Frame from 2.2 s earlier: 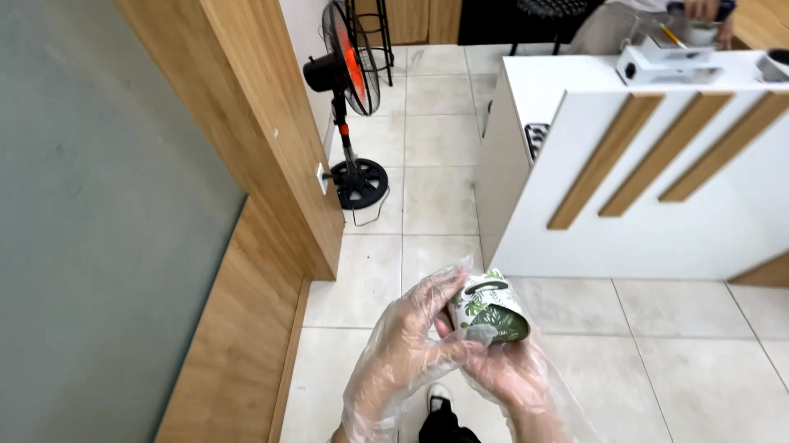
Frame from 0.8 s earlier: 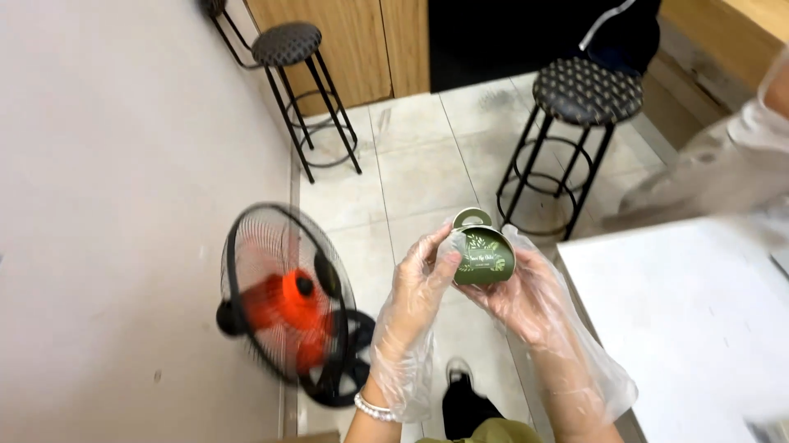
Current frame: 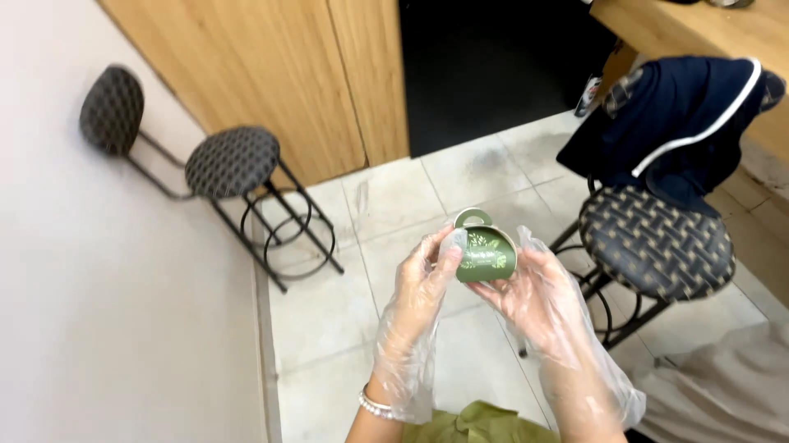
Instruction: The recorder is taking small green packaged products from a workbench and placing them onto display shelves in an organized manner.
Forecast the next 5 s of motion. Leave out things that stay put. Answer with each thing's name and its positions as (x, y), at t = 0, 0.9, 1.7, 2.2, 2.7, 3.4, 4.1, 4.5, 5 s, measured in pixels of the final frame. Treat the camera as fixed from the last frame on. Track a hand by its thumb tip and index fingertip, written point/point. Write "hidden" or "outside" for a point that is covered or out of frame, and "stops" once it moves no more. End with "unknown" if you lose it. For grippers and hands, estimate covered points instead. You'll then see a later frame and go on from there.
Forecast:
small green and white leaf-print box: (483, 251) (553, 23) outside outside outside outside outside outside outside
left hand: (456, 253)/(454, 232) outside outside outside outside outside outside outside outside
right hand: (523, 250)/(494, 245) (579, 16)/(563, 16) outside outside outside outside outside outside outside

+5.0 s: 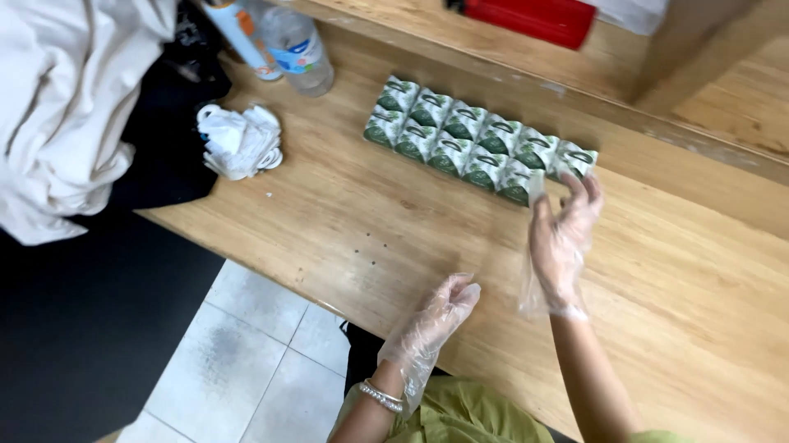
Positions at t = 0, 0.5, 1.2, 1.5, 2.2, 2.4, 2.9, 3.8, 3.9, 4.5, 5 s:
left hand: (476, 293)/(470, 279) (310, 332)/(319, 317) outside outside outside outside outside outside outside outside unknown
right hand: (537, 197)/(559, 173) (304, 317)/(300, 284) outside outside outside outside outside outside outside outside unknown

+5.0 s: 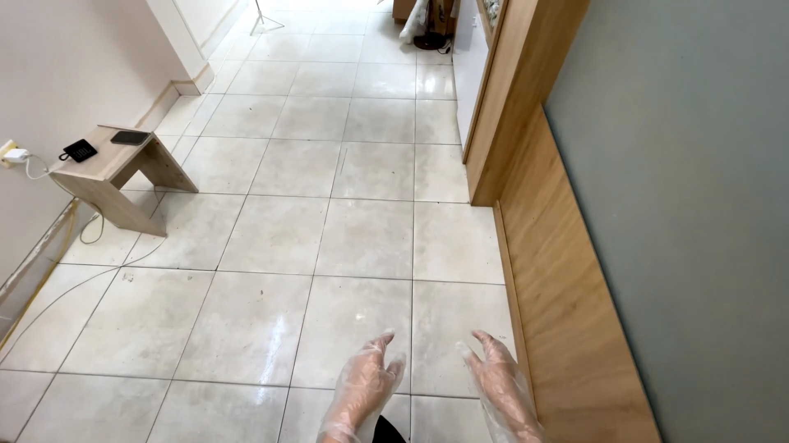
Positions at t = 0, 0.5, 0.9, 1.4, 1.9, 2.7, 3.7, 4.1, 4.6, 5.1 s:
small green and white leaf-print box: hidden hidden hidden hidden outside outside outside outside outside (379, 19)
left hand: (398, 361)/(387, 333) (382, 175)/(377, 158) (404, 93)/(401, 79) (416, 13)/(413, 3) outside outside outside outside outside outside
right hand: (461, 348)/(475, 331) (429, 170)/(445, 164) (440, 101)/(451, 95) (445, 11)/(455, 7) outside outside outside outside outside (375, 45)/(381, 44)

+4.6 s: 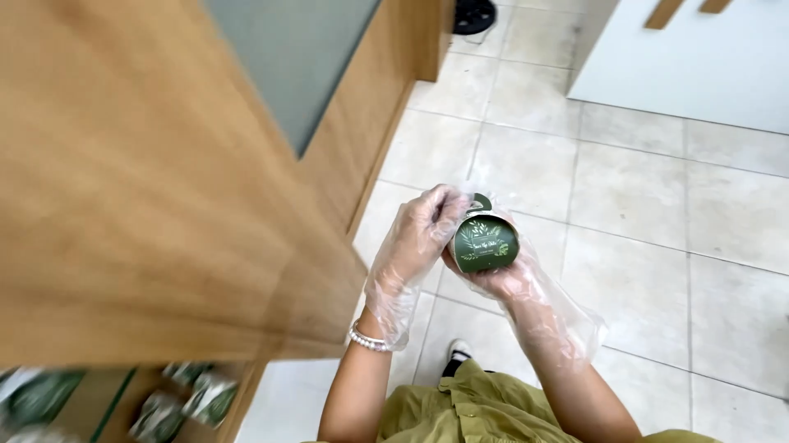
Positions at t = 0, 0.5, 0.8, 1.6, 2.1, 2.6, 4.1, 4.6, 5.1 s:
small green and white leaf-print box: (485, 239) (577, 116) (579, 32) outside outside outside outside outside outside
left hand: (465, 198)/(466, 198) (582, 49)/(579, 55) outside outside outside outside outside outside outside
right hand: (492, 206)/(471, 206) (575, 116)/(563, 109) (573, 46)/(563, 41) outside outside outside outside outside outside

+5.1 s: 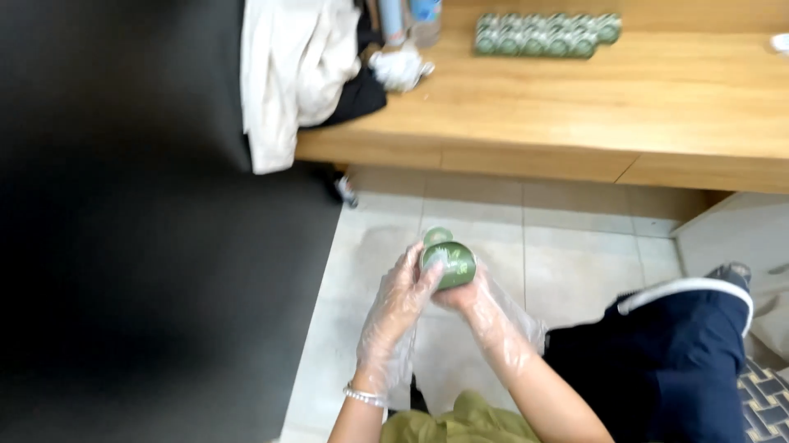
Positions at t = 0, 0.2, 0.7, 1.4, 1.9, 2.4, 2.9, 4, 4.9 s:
small green and white leaf-print box: (448, 262) (453, 207) (558, 145) (620, 56) (633, 28) (635, 26) (618, 27) (627, 6) hidden
left hand: (441, 264)/(429, 239) (442, 196)/(440, 178) (554, 117)/(555, 106) (619, 49)/(613, 41) (630, 36)/(625, 19) (638, 63)/(614, 60) (647, 46)/(615, 53) (622, 53)/(587, 61) (441, 235)/(413, 269)
right hand: (452, 245)/(436, 238) (465, 202)/(450, 193) (561, 153)/(552, 146) (654, 49)/(637, 58) (651, 7)/(645, 10) (644, 20)/(640, 21) (622, 25)/(622, 22) (617, 13)/(622, 2) (440, 205)/(418, 197)

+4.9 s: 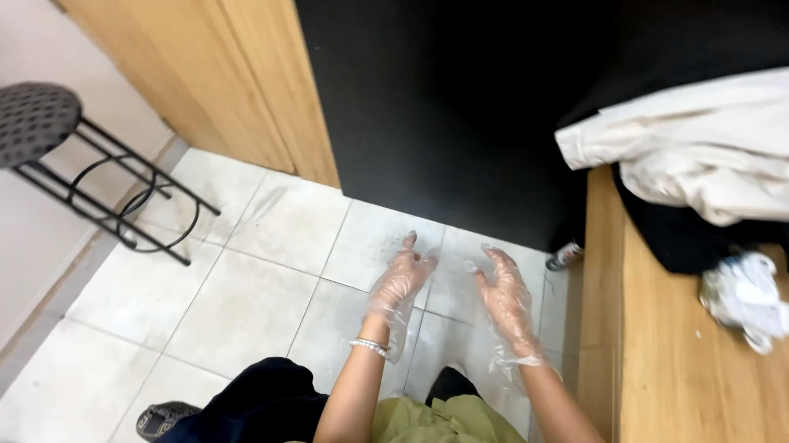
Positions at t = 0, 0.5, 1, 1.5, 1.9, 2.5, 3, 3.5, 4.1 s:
left hand: (437, 257)/(410, 234) (309, 199)/(278, 203) (162, 231)/(129, 249) outside outside outside outside outside outside
right hand: (478, 270)/(490, 247) (339, 180)/(339, 161) (194, 228)/(181, 216) (5, 315)/outside outside outside outside outside outside

